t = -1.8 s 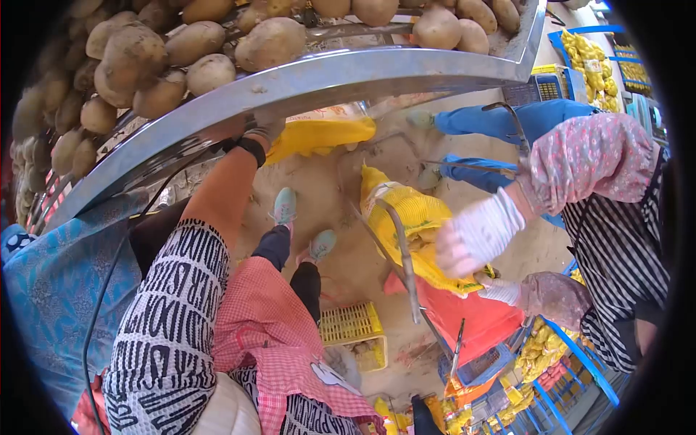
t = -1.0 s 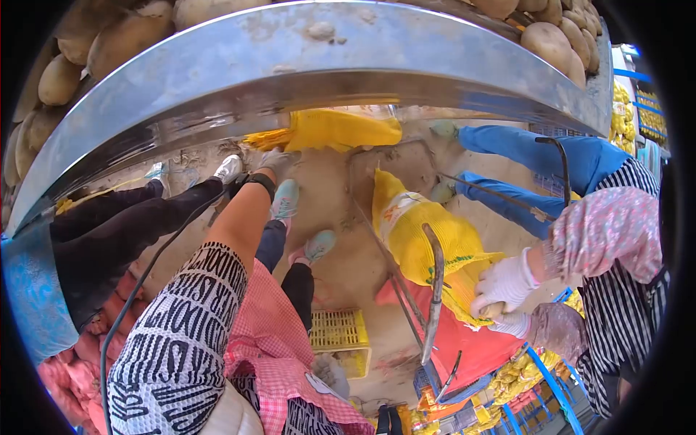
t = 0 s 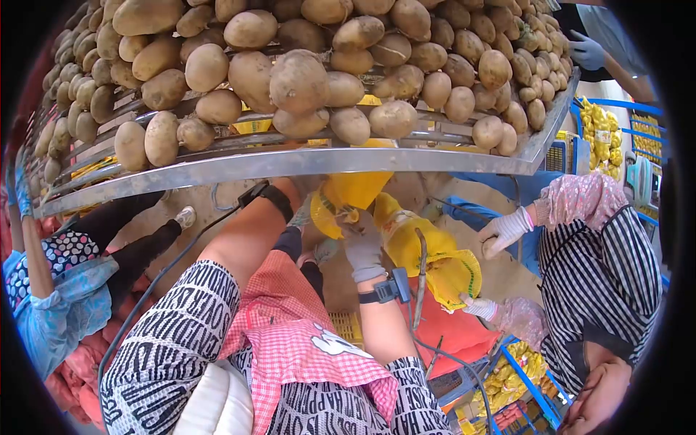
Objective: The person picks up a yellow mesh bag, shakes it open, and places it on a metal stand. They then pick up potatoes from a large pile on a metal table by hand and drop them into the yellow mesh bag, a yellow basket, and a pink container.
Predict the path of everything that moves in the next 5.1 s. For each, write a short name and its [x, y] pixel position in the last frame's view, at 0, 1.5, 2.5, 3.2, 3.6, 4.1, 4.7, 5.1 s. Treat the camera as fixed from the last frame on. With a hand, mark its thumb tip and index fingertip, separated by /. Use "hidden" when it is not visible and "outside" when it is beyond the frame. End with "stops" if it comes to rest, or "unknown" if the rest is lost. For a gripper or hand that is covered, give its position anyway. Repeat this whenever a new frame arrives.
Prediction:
yellow mesh bag: [346, 196] [341, 208] [365, 234] [351, 208] [424, 216] [455, 270] [462, 241] [456, 231]
left hand: [322, 153]/[318, 153] [321, 200]/[313, 190] [341, 328]/[333, 314] [305, 183]/[315, 195] [544, 254]/[545, 230] [500, 270]/[502, 256] [502, 202]/[503, 195] [479, 183]/[481, 183]
right hand: [343, 221]/[348, 207] [353, 261]/[346, 247] [472, 310]/[464, 292] [395, 276]/[393, 270] [431, 249]/[441, 233] [484, 321]/[492, 320] [506, 280]/[513, 268] [507, 265]/[515, 251]

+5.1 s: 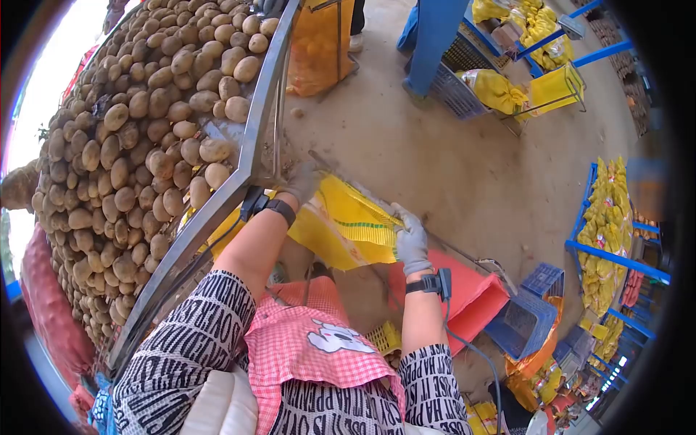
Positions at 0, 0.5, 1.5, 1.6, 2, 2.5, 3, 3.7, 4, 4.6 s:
yellow mesh bag: [346, 223] [341, 228] [338, 235] [337, 238] [344, 241] [334, 252] [337, 243] [259, 267] stops
left hand: [317, 174]/[323, 170] [316, 189]/[317, 185] [294, 222]/[294, 214] [297, 222]/[298, 217] [307, 237]/[303, 231] [302, 256]/[295, 254] [306, 247]/[299, 240] [176, 309]/[180, 302] [124, 305]/[117, 300] [98, 298]/[95, 269]
right hand: [398, 226]/[395, 206] [385, 228]/[385, 218] [354, 290]/[364, 287] [352, 290]/[362, 288] [367, 293]/[377, 294] [357, 301]/[353, 303] [352, 296]/[350, 293] [313, 238]/[322, 224] [143, 255]/[140, 239] [152, 240]/[150, 226]

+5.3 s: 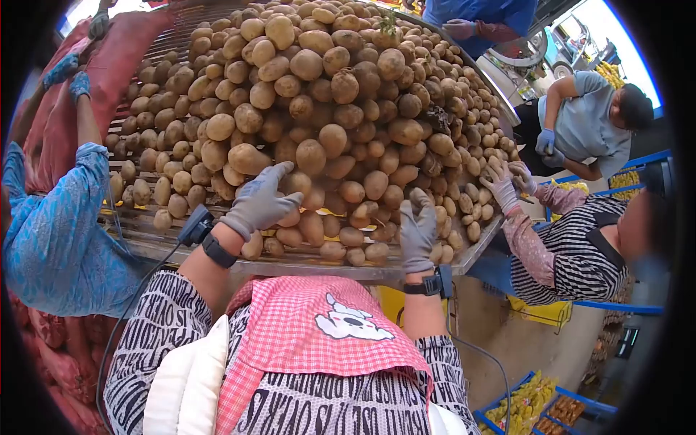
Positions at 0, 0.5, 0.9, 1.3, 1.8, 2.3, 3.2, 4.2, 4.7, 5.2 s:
handful of three round potatoes: [297, 185] [291, 188] [332, 176] [252, 222] [244, 250] [427, 265] hidden hidden hidden hidden
handful of small potatoes: hidden [376, 192] [378, 187] [318, 174] [333, 166] [454, 310] hidden hidden hidden hidden
pair of long potatoes: hidden hidden hidden hidden hidden hidden hidden [216, 127] [251, 133] [283, 152]
handful of small potatoes: hidden hidden hidden hidden hidden hidden hidden [422, 196] [339, 162] [349, 152]
left hand: [301, 199]/[292, 166] [305, 201]/[295, 171] [343, 194]/[330, 158] [208, 215]/[254, 187] [196, 241]/[240, 218] [430, 230]/[443, 260] [365, 257]/[369, 266] [227, 130]/[223, 116] [253, 149]/[261, 124] [253, 129]/[292, 137]
right hand: [404, 201]/[415, 192] [367, 204]/[387, 179] [363, 201]/[384, 165] [320, 189]/[311, 153] [336, 186]/[333, 150] [472, 318]/[456, 296] [429, 244]/[432, 234] [413, 204]/[424, 184] [336, 161]/[332, 138] [380, 138]/[348, 131]

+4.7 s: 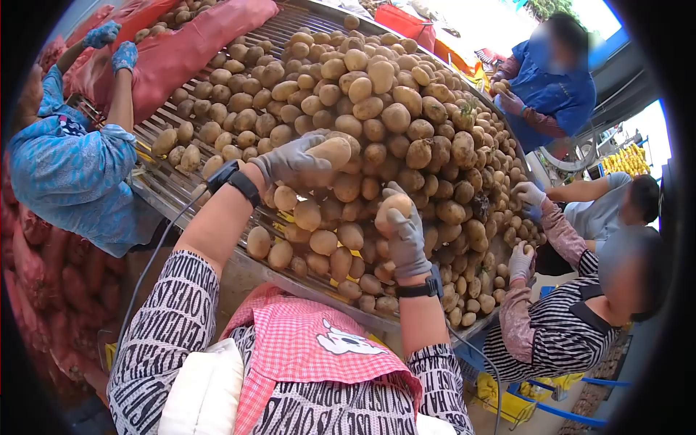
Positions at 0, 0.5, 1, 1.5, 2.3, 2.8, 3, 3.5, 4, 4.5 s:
pair of long potatoes: [326, 156] [352, 185] [448, 323] hidden hidden hidden hidden hidden hidden hidden
handful of small potatoes: [394, 212] [404, 207] [412, 384] hidden hidden hidden hidden hidden hidden hidden
large round potato: hidden hidden hidden hidden hidden hidden [448, 212] [351, 220] [440, 308] hidden
pair of oval potatoes: hidden hidden hidden hidden hidden hidden hidden [430, 240] [454, 352] hidden
left hand: [325, 171]/[336, 150] [335, 154]/[364, 176] [456, 300]/[459, 320] [412, 358]/[410, 358] [419, 244]/[431, 234] [446, 214]/[458, 205] [445, 220]/[456, 199] [340, 210]/[361, 204] [446, 303]/[446, 303] [422, 369]/[430, 362]
right hand: [394, 211]/[394, 189] [434, 205]/[408, 188] [430, 392]/[423, 379] [415, 393]/[410, 386] [414, 240]/[460, 219] [421, 243]/[452, 218] [415, 238]/[445, 210] [420, 248]/[431, 231] [470, 368]/[468, 346] [430, 388]/[430, 385]

